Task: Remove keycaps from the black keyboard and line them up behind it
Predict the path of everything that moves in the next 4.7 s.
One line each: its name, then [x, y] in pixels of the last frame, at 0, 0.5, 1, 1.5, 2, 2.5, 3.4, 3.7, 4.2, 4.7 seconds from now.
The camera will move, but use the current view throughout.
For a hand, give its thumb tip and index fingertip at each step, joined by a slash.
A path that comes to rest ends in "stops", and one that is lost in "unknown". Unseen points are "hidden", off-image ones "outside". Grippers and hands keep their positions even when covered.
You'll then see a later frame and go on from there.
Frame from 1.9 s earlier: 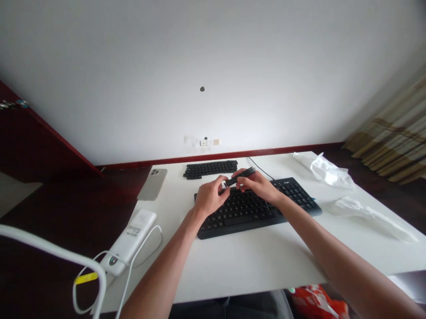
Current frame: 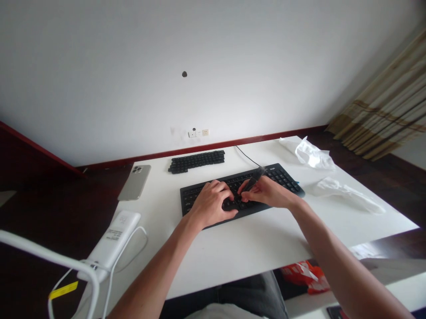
black keycap puller tool: [252, 183] [266, 214] [259, 194] [253, 192] [260, 198] [253, 194] [259, 191] [260, 192] [266, 189] [267, 189]
right hand: [242, 196]/[239, 194] [247, 212]/[247, 209] [244, 205]/[242, 205] [239, 206]/[239, 210] [243, 203]/[243, 208] [235, 195]/[242, 207] [238, 195]/[247, 209] [241, 194]/[248, 208] [246, 188]/[251, 204] [247, 187]/[252, 202]

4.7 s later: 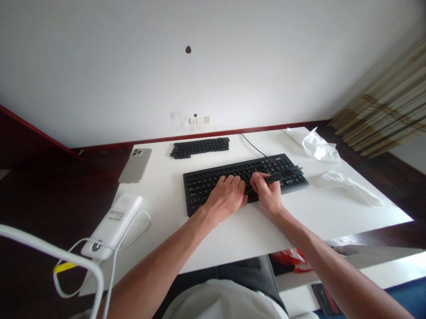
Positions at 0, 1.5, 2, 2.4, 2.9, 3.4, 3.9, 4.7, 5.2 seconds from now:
black keycap puller tool: [276, 177] [273, 176] [273, 176] [272, 177] [272, 178] [269, 178] [270, 178] [272, 186] [267, 190]
black spacebar keycap: hidden hidden [236, 196] [236, 195] [235, 196] [235, 193] [238, 194] [207, 184] [214, 203]
left hand: [245, 195]/[240, 191] [242, 202]/[237, 192] [231, 197]/[230, 200] [231, 198]/[232, 196] [227, 201]/[237, 192] [229, 198]/[237, 189] [233, 201]/[241, 194] [214, 181]/[217, 182] [222, 203]/[221, 200]
right hand: [254, 175]/[258, 190] [254, 174]/[258, 189] [253, 174]/[258, 189] [253, 174]/[257, 189] [254, 175]/[257, 190] [251, 176]/[254, 190] [250, 176]/[254, 190] [251, 176]/[244, 182] [245, 185]/[240, 191]

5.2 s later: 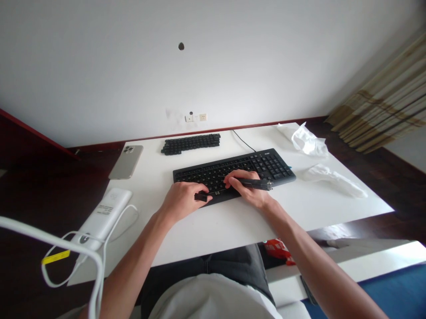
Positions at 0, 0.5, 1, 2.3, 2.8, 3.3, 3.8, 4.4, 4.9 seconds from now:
black keycap puller tool: [250, 183] [257, 179] [253, 175] [244, 165] [192, 136] [196, 141] [196, 147] [192, 148] [191, 149]
black spacebar keycap: [201, 197] [202, 200] [202, 199] [193, 154] [185, 152] [189, 150] [194, 155] [192, 154] [190, 154]
left hand: [209, 197]/[208, 194] [206, 199]/[212, 200] [206, 198]/[210, 200] [195, 156]/[197, 151] [192, 153]/[189, 148] [186, 148]/[182, 143] [171, 145]/[175, 149] stops
right hand: [229, 178]/[225, 185] [234, 172]/[232, 178] [233, 174]/[234, 187] [239, 166]/[234, 165] [193, 148]/[192, 144] [200, 149]/[200, 147] [203, 155]/[200, 151] [195, 151]/[196, 152] [194, 152]/[195, 151]

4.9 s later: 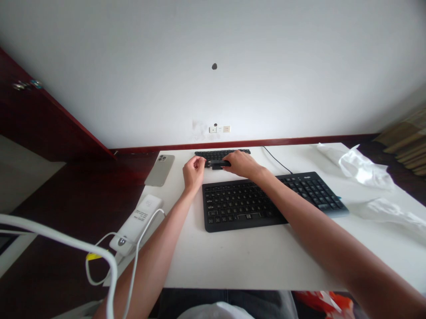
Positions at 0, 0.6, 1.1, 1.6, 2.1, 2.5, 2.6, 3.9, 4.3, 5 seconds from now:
black keycap puller tool: [220, 163] [221, 163] [229, 154] [239, 146] [241, 144] [240, 146] [240, 146] [241, 153] [240, 153] [236, 154]
left hand: [203, 159]/[206, 163] [204, 159]/[206, 163] [196, 159]/[197, 157] [198, 166]/[197, 156] [201, 168]/[201, 156] stops
right hand: [224, 167]/[224, 165] [226, 165]/[224, 166] [229, 159]/[229, 159] [240, 150]/[237, 149] [241, 150]/[242, 152] [241, 151]/[239, 150] [241, 150]/[241, 151] [245, 162]/[243, 160] [243, 161]/[242, 160] [239, 162]/[239, 161]

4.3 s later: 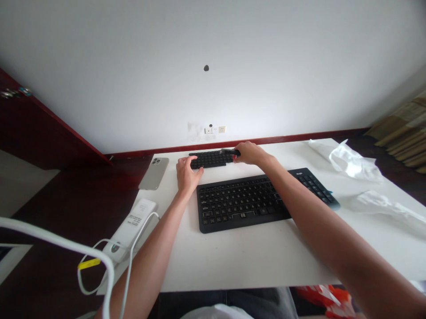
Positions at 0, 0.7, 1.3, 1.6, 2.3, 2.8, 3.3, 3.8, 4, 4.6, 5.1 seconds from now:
black keycap puller tool: [234, 152] [230, 154] [229, 154] [243, 146] [243, 150] [241, 151] [241, 151] [249, 145] [247, 145] [245, 148] [243, 147]
left hand: [200, 168]/[198, 159] [198, 168]/[195, 157] [198, 168]/[194, 157] [198, 168]/[194, 157] [198, 168]/[194, 157] [198, 169]/[195, 158] [198, 168]/[195, 158] [194, 166]/[190, 155] stops
right hand: [237, 161]/[236, 160] [233, 162]/[233, 161] [232, 161]/[232, 161] [242, 156]/[243, 154] [241, 163]/[247, 159] [240, 163]/[245, 159] [240, 163]/[246, 160] [247, 153]/[251, 152] [247, 153]/[251, 151] [245, 157]/[248, 155] [243, 157]/[247, 156]

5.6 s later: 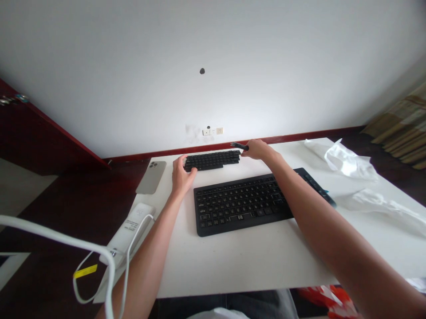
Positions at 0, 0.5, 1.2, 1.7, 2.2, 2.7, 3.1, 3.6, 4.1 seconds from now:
black keycap puller tool: [242, 147] [241, 148] [240, 148] [241, 149] [241, 149] [240, 151] [229, 158] [227, 158] [226, 159]
left hand: [192, 169]/[188, 155] [192, 169]/[187, 153] [193, 170]/[188, 153] [190, 169]/[187, 154] [185, 168]/[182, 156] [185, 168]/[183, 156] [184, 167]/[184, 156] [181, 164]/[183, 156] [182, 164]/[184, 156]
right hand: [242, 155]/[247, 154] [242, 155]/[246, 153] [241, 155]/[245, 156] [242, 157]/[245, 157] [242, 157]/[245, 155] [241, 161]/[245, 159] [229, 166]/[231, 167] stops

